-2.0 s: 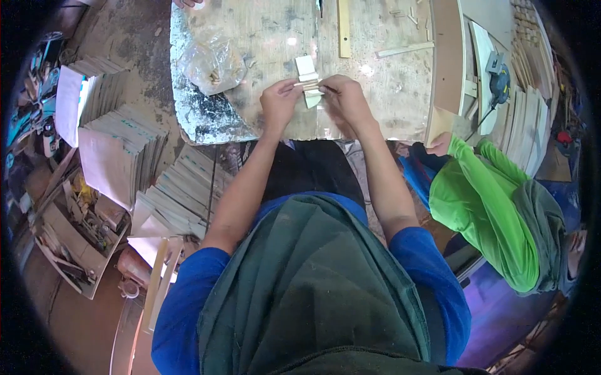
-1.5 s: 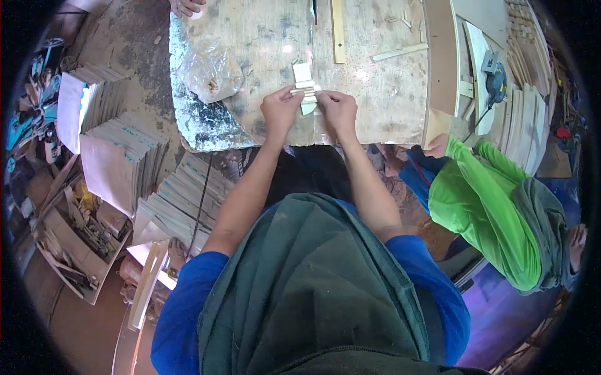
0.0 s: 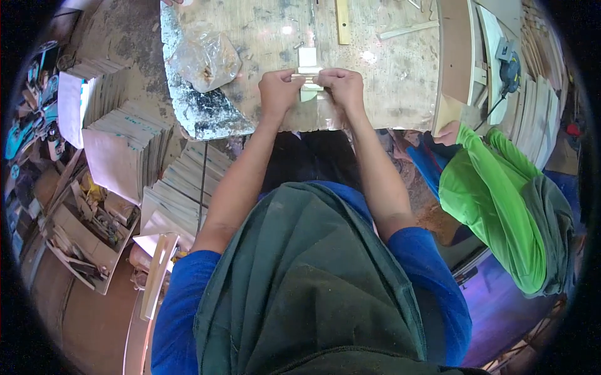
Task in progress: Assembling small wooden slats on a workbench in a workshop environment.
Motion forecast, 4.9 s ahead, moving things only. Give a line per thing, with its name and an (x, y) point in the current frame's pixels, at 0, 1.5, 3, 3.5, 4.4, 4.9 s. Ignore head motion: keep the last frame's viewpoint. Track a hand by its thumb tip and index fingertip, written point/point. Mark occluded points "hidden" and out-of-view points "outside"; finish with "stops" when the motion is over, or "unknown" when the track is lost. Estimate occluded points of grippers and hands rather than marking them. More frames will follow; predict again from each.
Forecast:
grooved wooden jig block: (308, 74) (306, 73) (308, 73) (311, 72) (316, 51) (326, 18)
bunch of thin wooden dowels: (309, 79) (307, 77) (309, 77) (314, 77) (308, 56) (318, 22)
left hand: (302, 79)/(292, 71) (300, 77)/(297, 78) (302, 78)/(291, 89) (305, 77)/(292, 88) (290, 73)/(290, 74) (270, 103)/(268, 98)
right hand: (317, 78)/(319, 79) (322, 78)/(323, 74) (318, 78)/(318, 80) (330, 76)/(328, 71) (321, 73)/(315, 57) (332, 38)/(327, 24)

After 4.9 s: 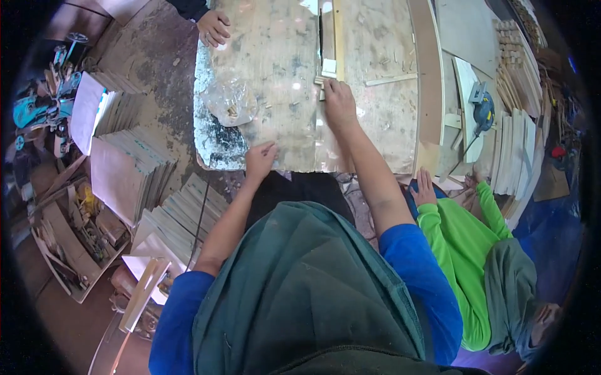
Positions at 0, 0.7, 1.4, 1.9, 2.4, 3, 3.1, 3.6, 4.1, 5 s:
grooved wooden jig block: (327, 79) (328, 63) (329, 51) (328, 48) (329, 46) (329, 41) (327, 40) (330, 67) (371, 72) (339, 109)
bunch of thin wooden dowels: (320, 82) (323, 65) (323, 53) (322, 50) (322, 49) (327, 42) (325, 42) (329, 69) (376, 71) hidden
left hand: (275, 147)/(274, 143) (273, 149)/(272, 143) (275, 151)/(270, 143) (276, 153)/(270, 144) (275, 153)/(271, 144) (276, 152)/(271, 144) (275, 153)/(270, 145) (278, 150)/(273, 142) (372, 70)/(378, 74) (336, 115)/(332, 113)
right hand: (330, 96)/(327, 83) (333, 78)/(328, 67) (331, 65)/(328, 57) (333, 63)/(328, 53) (333, 59)/(328, 51) (334, 55)/(326, 43) (333, 56)/(325, 43) (335, 86)/(329, 74) (382, 93)/(378, 74) (346, 126)/(345, 117)

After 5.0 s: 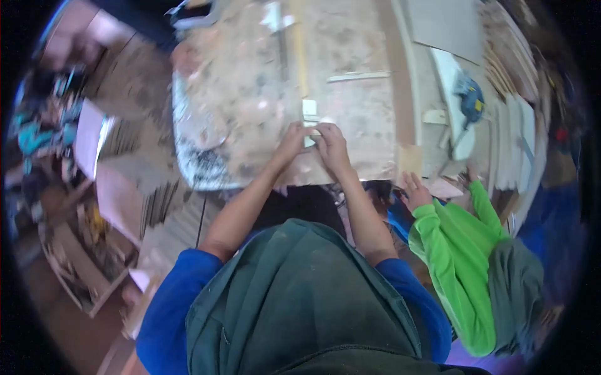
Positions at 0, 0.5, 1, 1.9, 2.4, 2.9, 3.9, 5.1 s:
grooved wooden jig block: (310, 122) (257, 128) stops
clear plastic bag of dowels: (202, 129) (202, 123) (211, 126) (202, 132) (209, 115) (202, 114) (198, 115) (208, 117)
bunch of thin wooden dowels: hidden hidden hidden hidden (231, 126) (246, 123) (231, 114) (290, 118)
left hand: (307, 128)/(307, 126) (197, 140)/(187, 124) (210, 126)/(209, 114) (201, 122)/(195, 124) (210, 108)/(201, 114) (204, 116)/(193, 109) (209, 119)/(208, 116) (234, 98)/(236, 97)
right hand: (317, 138)/(315, 129) (224, 142)/(222, 139) (229, 129)/(231, 130) (215, 137)/(220, 138) (225, 127)/(227, 125) (244, 129)/(250, 128) (229, 119)/(232, 117) (294, 124)/(288, 109)

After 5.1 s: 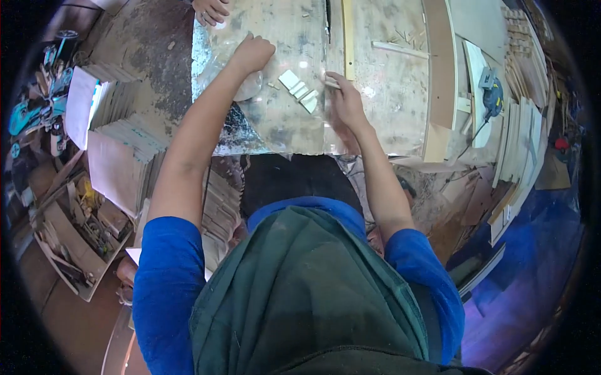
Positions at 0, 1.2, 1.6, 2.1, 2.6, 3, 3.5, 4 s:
bunch of thin wooden dowels: (332, 82) (303, 90) (301, 93) (301, 97) stops
left hand: (264, 55)/(266, 53) (299, 98)/(285, 92) (305, 97)/(295, 93) (298, 98)/(292, 93) (296, 101)/(289, 93) (297, 98)/(287, 95) (301, 101)/(287, 99) (299, 99)/(290, 101)
right hand: (336, 90)/(330, 73) (316, 84)/(316, 68) (311, 92)/(313, 88) (315, 101)/(314, 101) (312, 105)/(311, 104) (312, 106)/(312, 106) (311, 105)/(310, 103) (311, 105)/(310, 100)

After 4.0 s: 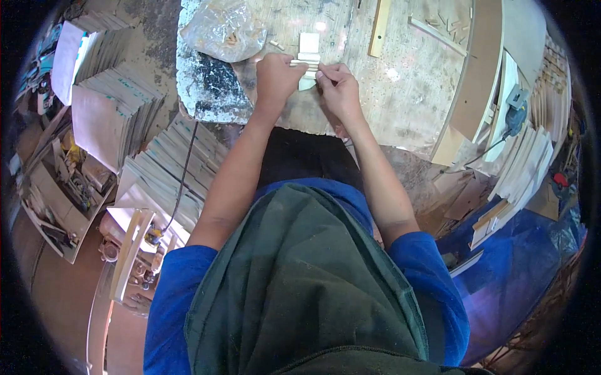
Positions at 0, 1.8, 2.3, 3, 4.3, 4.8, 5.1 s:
grooved wooden jig block: (308, 61) (308, 60) (308, 60) (313, 60) (345, 58) (349, 59) (358, 46)
bunch of thin wooden dowels: (306, 66) (306, 63) (308, 61) (311, 60) (337, 59) (338, 60) (345, 47)
left hand: (305, 65)/(294, 65) (305, 64)/(294, 65) (306, 64)/(296, 62) (306, 63)/(301, 60) (337, 59)/(332, 57) (311, 69)/(307, 64) (282, 81)/(278, 72)
right hand: (318, 75)/(318, 67) (318, 72)/(317, 64) (314, 85)/(311, 69) (323, 85)/(319, 73) (344, 84)/(344, 64) (345, 82)/(346, 62) (353, 68)/(353, 50)

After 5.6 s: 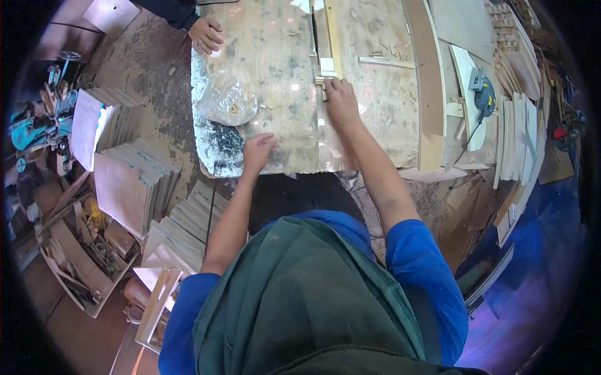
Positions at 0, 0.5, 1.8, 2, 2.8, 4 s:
grooved wooden jig block: (327, 77) (326, 64) (325, 51) (326, 50) (324, 44) (324, 40)
bunch of thin wooden dowels: (321, 81) (320, 67) (318, 54) (319, 53) (319, 46) (322, 44)
right hand: (332, 93)/(328, 82) (331, 80)/(327, 69) (329, 64)/(326, 57) (329, 63)/(326, 56) (328, 56)/(325, 51) (326, 51)/(324, 48)

